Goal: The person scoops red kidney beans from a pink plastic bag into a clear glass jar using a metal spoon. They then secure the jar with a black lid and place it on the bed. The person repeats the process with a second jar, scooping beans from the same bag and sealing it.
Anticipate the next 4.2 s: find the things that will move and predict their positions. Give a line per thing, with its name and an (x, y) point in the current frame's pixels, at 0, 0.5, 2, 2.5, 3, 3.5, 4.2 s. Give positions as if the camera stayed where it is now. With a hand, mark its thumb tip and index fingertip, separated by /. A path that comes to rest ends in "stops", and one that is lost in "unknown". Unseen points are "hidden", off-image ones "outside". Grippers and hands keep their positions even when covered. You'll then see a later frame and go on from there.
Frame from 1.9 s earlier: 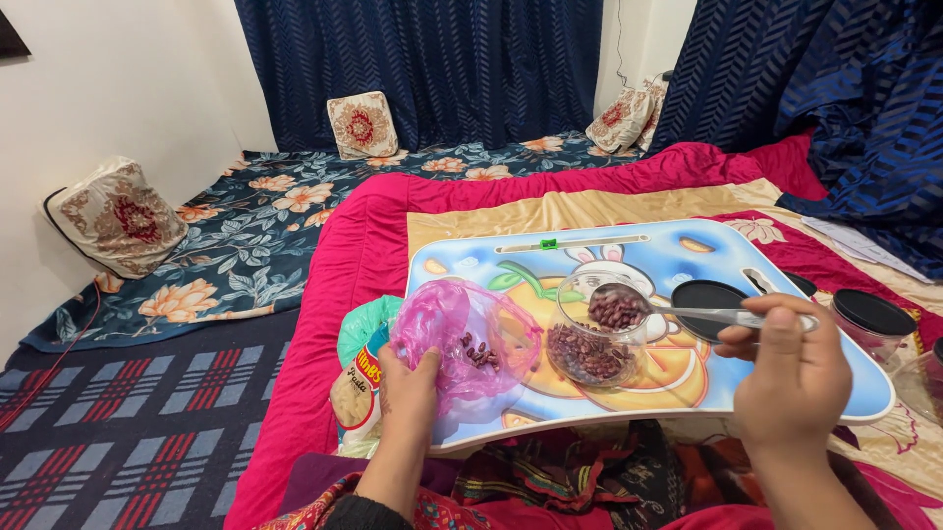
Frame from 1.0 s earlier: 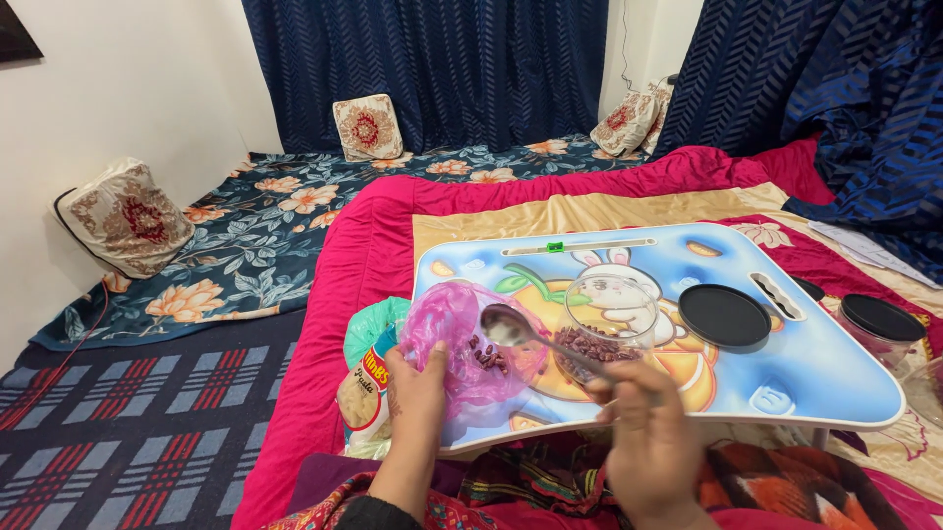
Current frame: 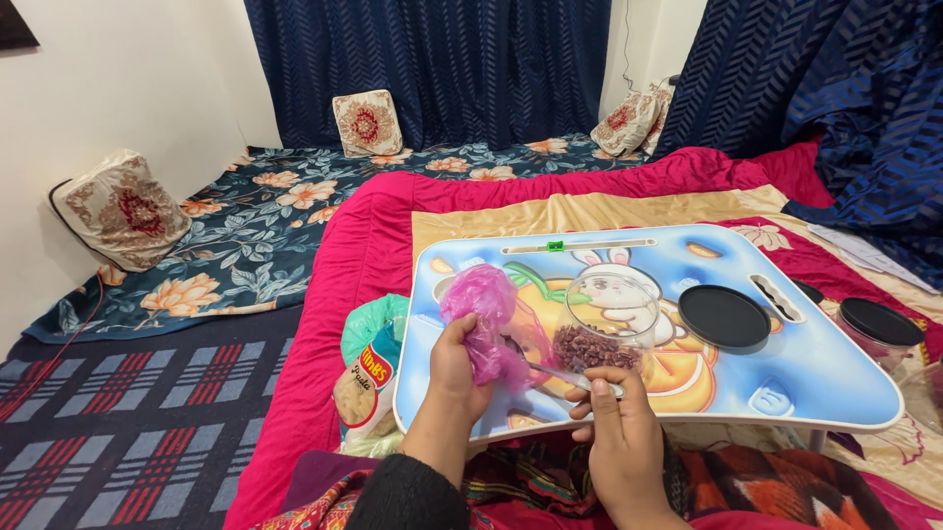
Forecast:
pink plastic bag: (489, 324) (469, 341) (470, 338) (471, 338) (470, 339) (469, 341) (459, 343)
metal spoon: (560, 374) (548, 370) (656, 310) (688, 316) (661, 324) (675, 339) (675, 339)
clear jar with kidney beans: (604, 330) (604, 330) (604, 330) (604, 330) (604, 330) (602, 328) (637, 322)
left hand: (474, 317)/(480, 322) (439, 328)/(444, 332) (438, 328)/(450, 321) (437, 329)/(450, 322) (437, 330)/(448, 323) (446, 339)/(437, 320) (416, 362)/(369, 295)
right hand: (602, 382)/(588, 377) (607, 379)/(593, 376) (733, 335)/(716, 327) (752, 344)/(745, 337) (696, 355)/(700, 349) (585, 360)/(601, 316) (518, 363)/(507, 342)

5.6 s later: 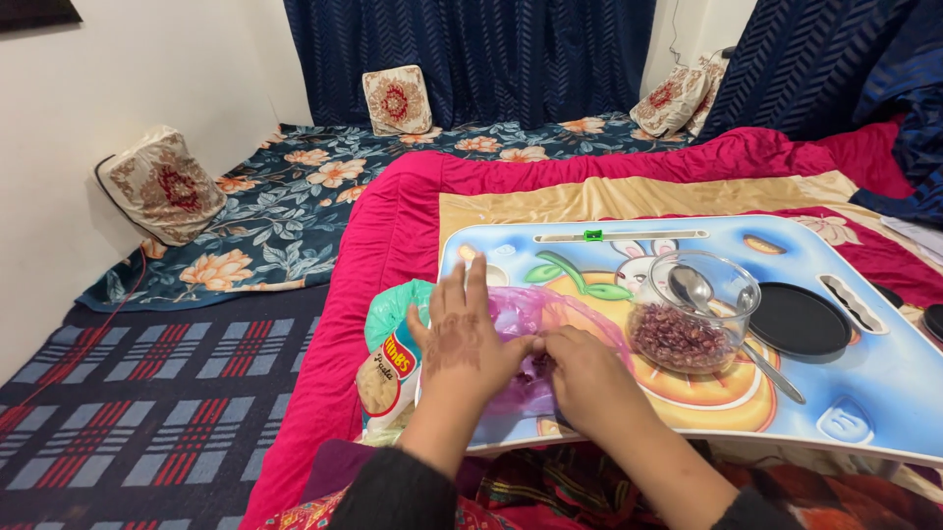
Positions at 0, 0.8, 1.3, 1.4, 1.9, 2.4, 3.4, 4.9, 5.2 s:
pink plastic bag: (538, 336) (536, 363) (534, 356) (529, 355) (539, 362) (523, 355) (517, 345) (517, 351) (504, 347)
left hand: (539, 341)/(478, 256) (552, 321)/(556, 322) (523, 284)/(532, 316) (519, 291)/(526, 312) (530, 307)/(561, 317) (492, 317)/(481, 297) (530, 368)/(524, 376) (552, 410)/(547, 372) (562, 424)/(551, 372)
right hand: (565, 370)/(535, 349) (565, 320)/(543, 322) (575, 338)/(558, 327) (572, 339)/(553, 327) (575, 340)/(555, 337) (608, 335)/(583, 326) (776, 234)/(749, 235) (587, 339)/(572, 334) (551, 349)/(531, 342)

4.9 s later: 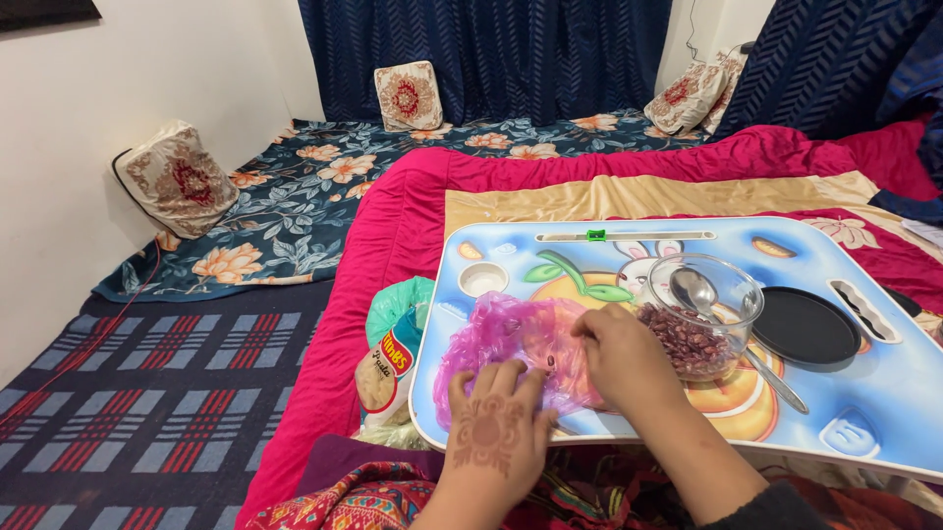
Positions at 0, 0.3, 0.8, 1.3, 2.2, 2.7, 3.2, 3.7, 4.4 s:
left hand: (552, 412)/(548, 373) (562, 426)/(553, 373) (538, 385)/(538, 364) (540, 412)/(539, 389) (529, 410)/(529, 393) (531, 410)/(532, 386) (562, 436)/(568, 387) stops
right hand: (590, 340)/(575, 335) (553, 349)/(533, 342) (554, 380)/(538, 363) (536, 379)/(514, 364) (592, 374)/(581, 378) (595, 375)/(587, 381) (580, 362)/(579, 369) (611, 306)/(598, 315) (579, 393)/(576, 390)

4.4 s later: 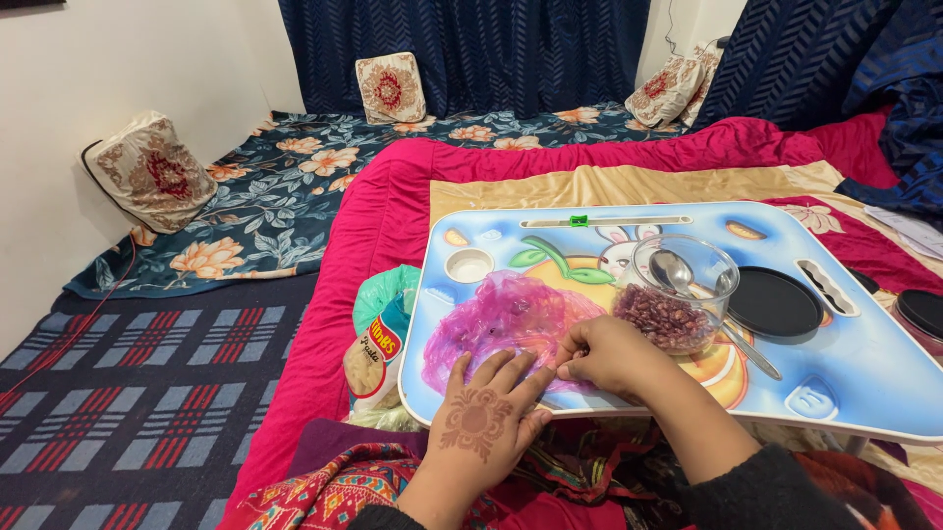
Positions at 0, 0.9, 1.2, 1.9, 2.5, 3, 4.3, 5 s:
pink plastic bag: (508, 328) (511, 328) (510, 329) (523, 333) (510, 330) (512, 333) (528, 328) (536, 327)
right hand: (563, 373)/(560, 370) (577, 346)/(579, 351) (576, 306)/(569, 304) (772, 217)/(706, 221) (571, 354)/(566, 356) (604, 360)/(587, 363) (541, 343)/(530, 338) (540, 357)/(523, 344)

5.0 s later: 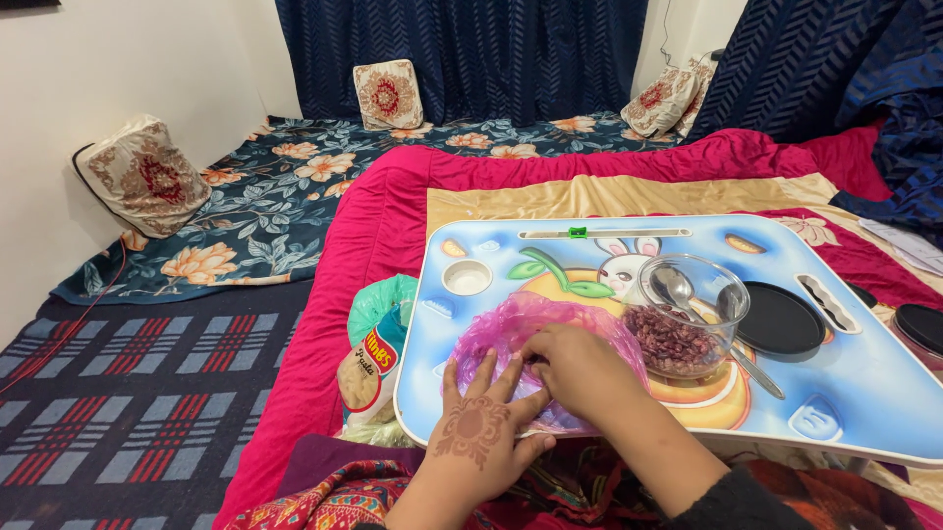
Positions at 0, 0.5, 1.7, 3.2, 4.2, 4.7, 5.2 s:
pink plastic bag: (538, 339) (538, 346) (540, 360) (553, 364) (561, 365) (530, 350) (541, 364)
left hand: (551, 440)/(552, 390) (552, 439)/(553, 390) (552, 439)/(555, 388) (553, 441)/(552, 389) (556, 440)/(556, 389) (554, 367)/(574, 341) (542, 388)/(560, 386)
right hand: (542, 369)/(525, 355) (566, 361)/(559, 359) (576, 361)/(579, 363) (581, 358)/(617, 360) (660, 293)/(636, 282) (563, 372)/(552, 352) (586, 351)/(573, 330)

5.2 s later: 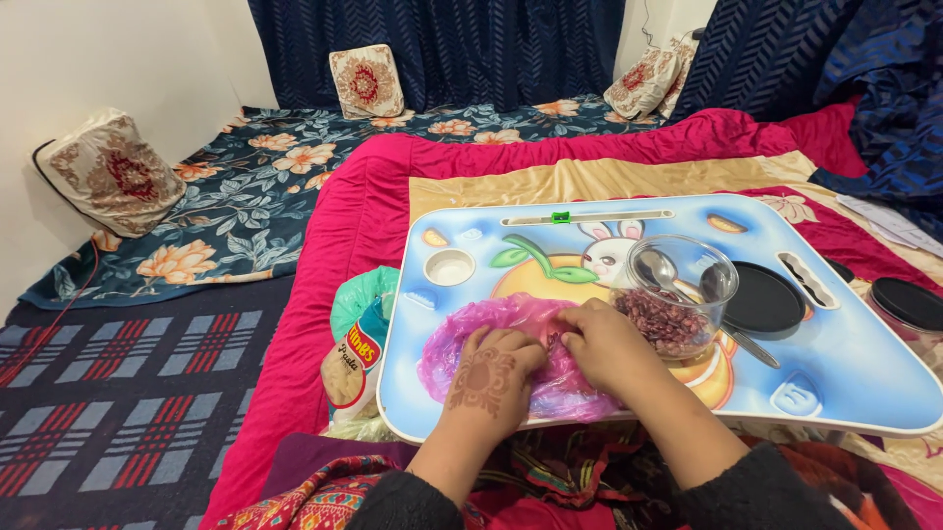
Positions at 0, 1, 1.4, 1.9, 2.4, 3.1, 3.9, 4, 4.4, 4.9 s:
pink plastic bag: (523, 350) (510, 353) (506, 351) (515, 329) (560, 328) (511, 339) (517, 343) (516, 343) (520, 339) (509, 324)
left hand: (524, 374)/(542, 372) (582, 416)/(562, 369) (532, 352)/(526, 348) (543, 321)/(546, 319) (553, 298)/(548, 288) (480, 298)/(464, 297) (485, 323)/(469, 299) (484, 325)/(468, 300) (481, 324)/(467, 300) (487, 333)/(471, 301)
right hand: (568, 335)/(555, 315) (555, 348)/(544, 331) (541, 345)/(543, 344) (553, 309)/(537, 304) (567, 301)/(548, 303) (587, 301)/(570, 295) (780, 207)/(717, 209) (769, 207)/(706, 210) (733, 210)/(719, 196) (520, 352)/(512, 334)

